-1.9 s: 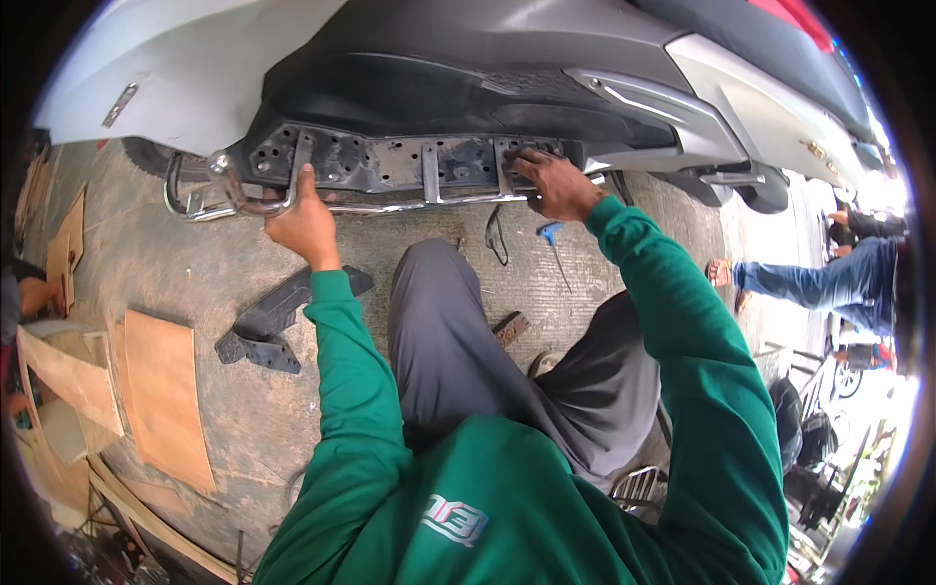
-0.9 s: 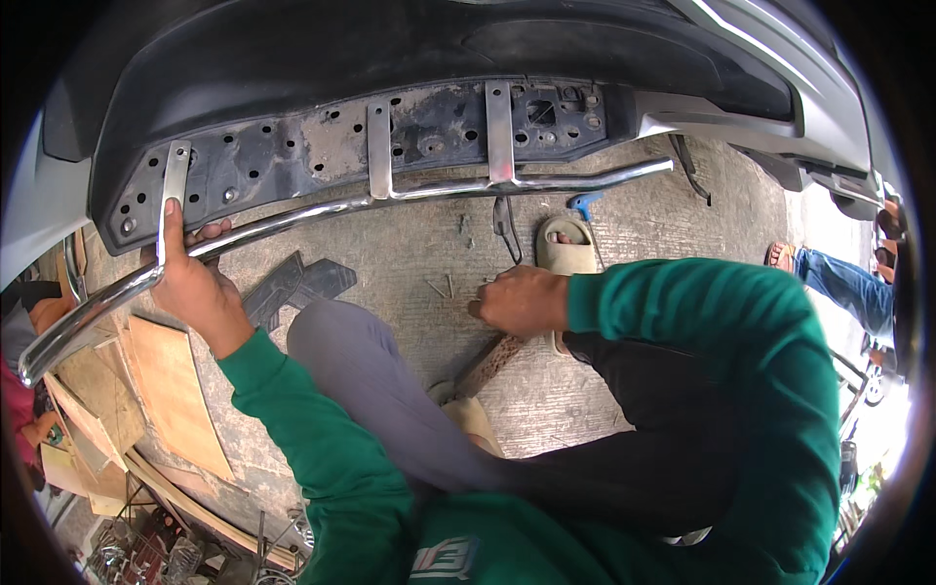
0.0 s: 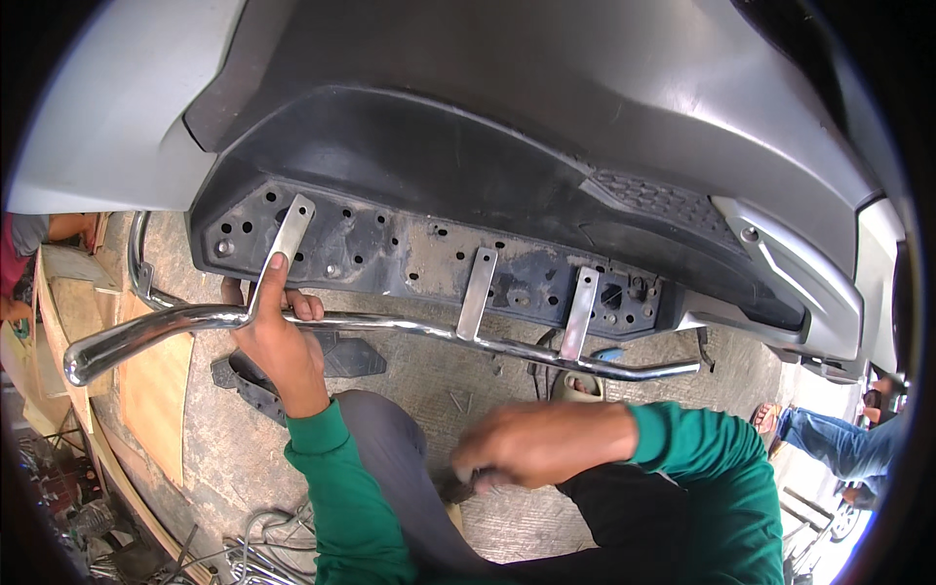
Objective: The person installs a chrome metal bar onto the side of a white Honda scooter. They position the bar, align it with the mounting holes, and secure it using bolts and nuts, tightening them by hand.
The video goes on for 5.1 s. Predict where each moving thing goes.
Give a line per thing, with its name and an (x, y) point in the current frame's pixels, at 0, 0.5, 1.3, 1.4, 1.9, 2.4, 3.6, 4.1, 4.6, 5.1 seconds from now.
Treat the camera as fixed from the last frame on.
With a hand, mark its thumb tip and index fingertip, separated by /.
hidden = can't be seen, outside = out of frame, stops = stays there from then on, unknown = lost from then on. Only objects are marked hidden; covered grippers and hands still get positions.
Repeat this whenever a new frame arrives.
chrome bar with three brackets: (395, 325) (390, 328) (385, 333) (386, 337) (381, 360) (402, 363) (394, 346) (392, 335) (391, 334) (380, 333)
left hand: (277, 255)/(248, 252) (275, 262)/(250, 253) (301, 249)/(263, 253) (312, 250)/(276, 255) (315, 239)/(263, 249) (335, 236)/(285, 238) (308, 238)/(274, 238) (305, 238)/(268, 236) (301, 240)/(261, 235) (297, 243)/(264, 234)
right hand: (487, 484)/(480, 477) (515, 254)/(503, 239) (502, 253)/(506, 245) (505, 254)/(507, 246) (522, 239)/(531, 231) (525, 240)/(532, 230) (477, 239)/(520, 238) (495, 247)/(507, 234) (479, 233)/(509, 228) (485, 247)/(508, 234)

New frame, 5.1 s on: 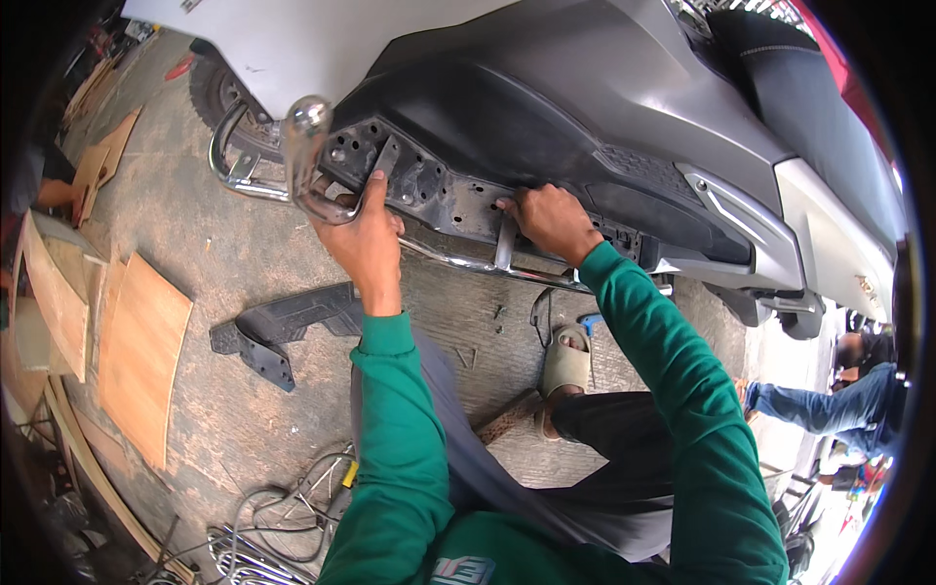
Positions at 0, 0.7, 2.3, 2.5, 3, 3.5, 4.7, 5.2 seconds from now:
chrome bar with three brackets: (436, 256) (430, 256) (428, 255) (426, 256) (416, 256) (411, 253) (420, 246) (438, 259)
small silver bolt: hidden hidden hidden hidden (415, 147) (393, 147) hidden hidden
left hand: (380, 173)/(338, 169) (360, 180)/(315, 176) (359, 181)/(306, 181) (357, 183)/(304, 182) (351, 189)/(302, 188) (355, 191)/(308, 187) (386, 177)/(345, 175) (398, 175)/(375, 175)
right hand: (507, 207)/(522, 200) (496, 210)/(506, 206) (457, 343)/(460, 347) (441, 340)/(442, 343) (427, 150)/(431, 140) (403, 157)/(405, 146) (402, 141)/(419, 139) (426, 149)/(432, 147)

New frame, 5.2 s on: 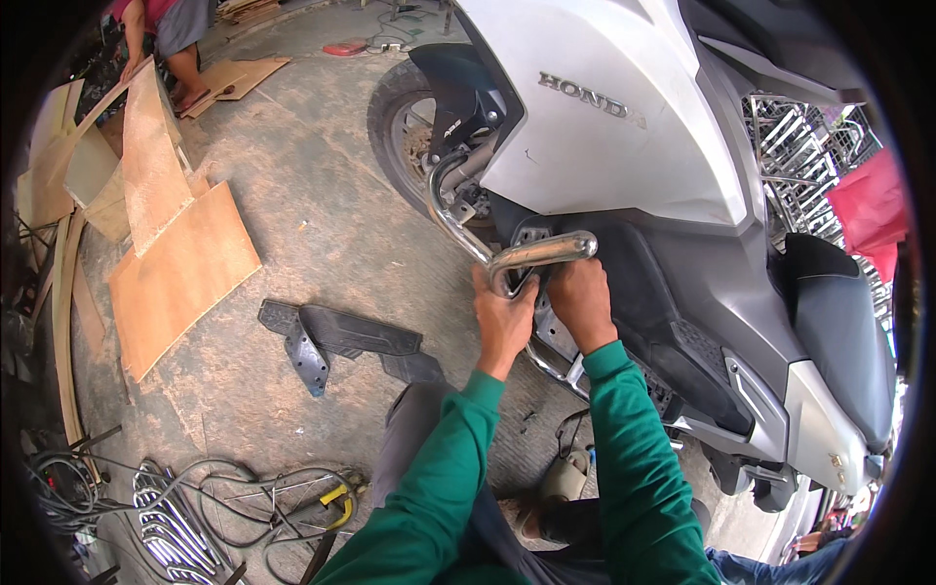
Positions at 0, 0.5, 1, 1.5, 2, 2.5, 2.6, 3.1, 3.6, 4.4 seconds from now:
left hand: (534, 277)/(513, 267) (538, 277)/(523, 267) (538, 282)/(500, 260) (536, 284)/(504, 264) (535, 282)/(504, 262) (528, 283)/(500, 270) (525, 280)/(494, 267) (526, 277)/(491, 262) stops

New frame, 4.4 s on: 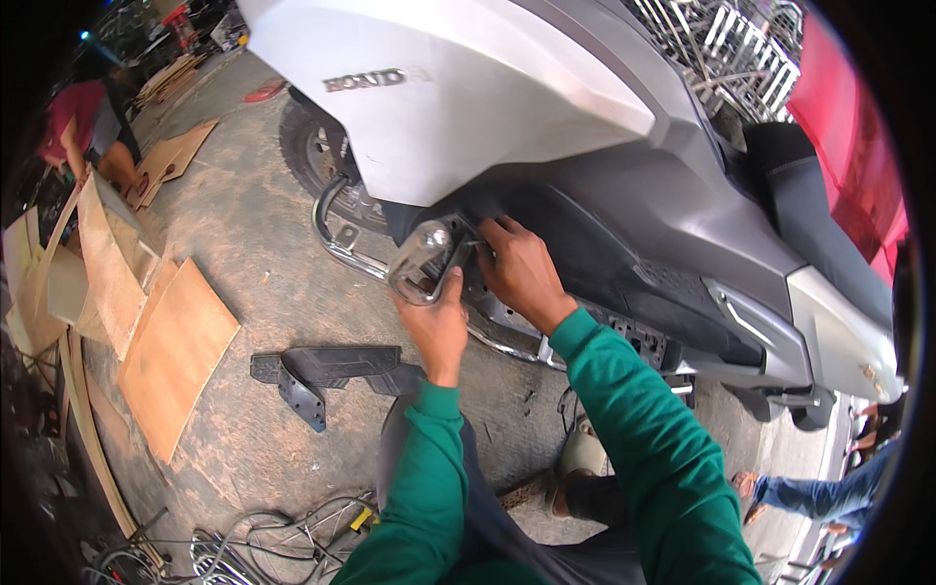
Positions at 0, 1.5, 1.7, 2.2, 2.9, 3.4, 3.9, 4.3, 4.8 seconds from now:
left hand: (459, 271)/(417, 263) (471, 275)/(442, 263) (469, 276)/(453, 266) (470, 274)/(456, 267) (470, 272)/(455, 266) (471, 276)/(444, 265) (471, 275)/(445, 264) (471, 276)/(448, 265) (470, 274)/(453, 266)
right hand: (485, 251)/(484, 233) (495, 254)/(498, 246) (487, 244)/(502, 248) (500, 252)/(503, 244) (503, 254)/(498, 240) (504, 253)/(500, 242) (502, 254)/(500, 242) (500, 254)/(494, 238) (499, 250)/(505, 249)

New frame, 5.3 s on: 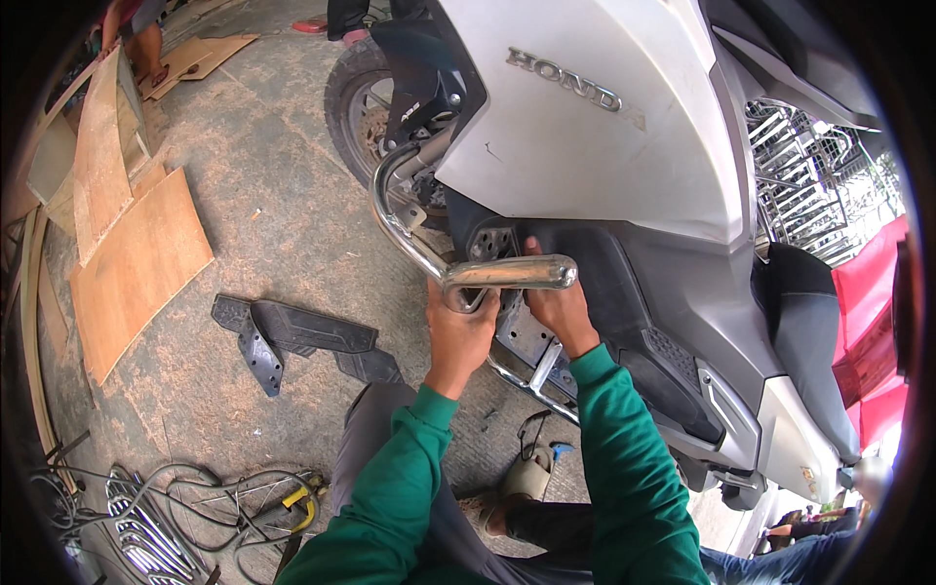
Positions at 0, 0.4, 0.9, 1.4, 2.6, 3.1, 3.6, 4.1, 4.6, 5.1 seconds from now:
left hand: (496, 289)/(484, 279) (496, 290)/(484, 279) (496, 289)/(473, 271) (494, 289)/(477, 275) (496, 286)/(478, 273) (496, 285)/(463, 265) (493, 286)/(459, 260) (492, 280)/(452, 252) stops
right hand: (521, 259)/(526, 269) (528, 274)/(528, 263) (527, 279)/(533, 266) (523, 277)/(526, 270) (526, 277)/(525, 260) (526, 272)/(532, 267) (525, 271)/(527, 270) (509, 253)/(515, 258) (509, 252)/(515, 260) (541, 272)/(549, 265)

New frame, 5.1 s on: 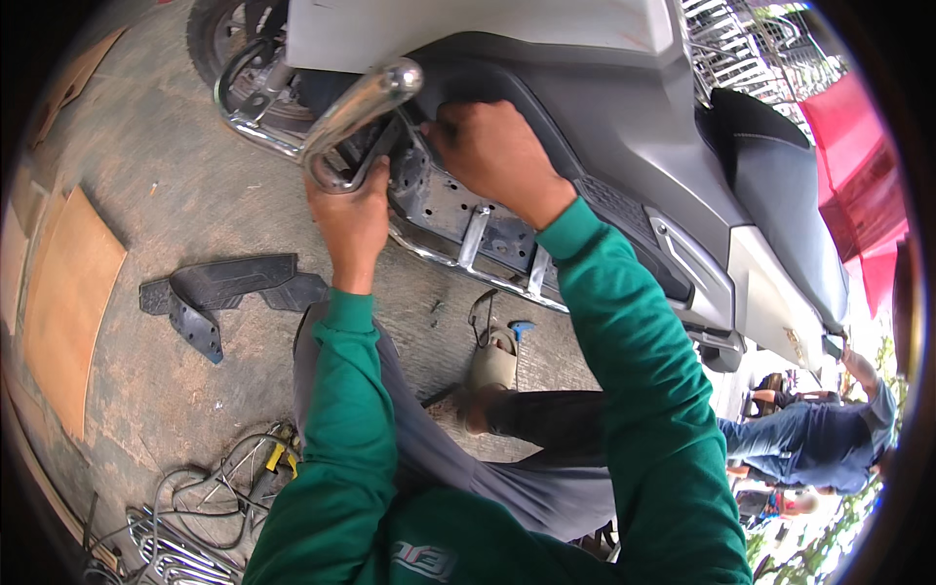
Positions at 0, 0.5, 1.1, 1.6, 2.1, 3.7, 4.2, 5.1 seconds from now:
chrome bar with three brackets: (417, 249) (416, 246) (397, 242) (402, 241) (413, 243) (410, 239) (414, 245) (415, 245)
left hand: (381, 158)/(337, 139) (372, 160)/(321, 139) (344, 157)/(304, 151) (339, 155)/(314, 173) (347, 153)/(323, 180) (365, 164)/(325, 161) stops
right hand: (437, 134)/(447, 126) (567, 242)/(566, 236) (555, 249)/(562, 239) (549, 257)/(551, 243) (544, 262)/(541, 238) (533, 248)/(546, 250) (544, 249)/(548, 241) (549, 250)/(549, 238)

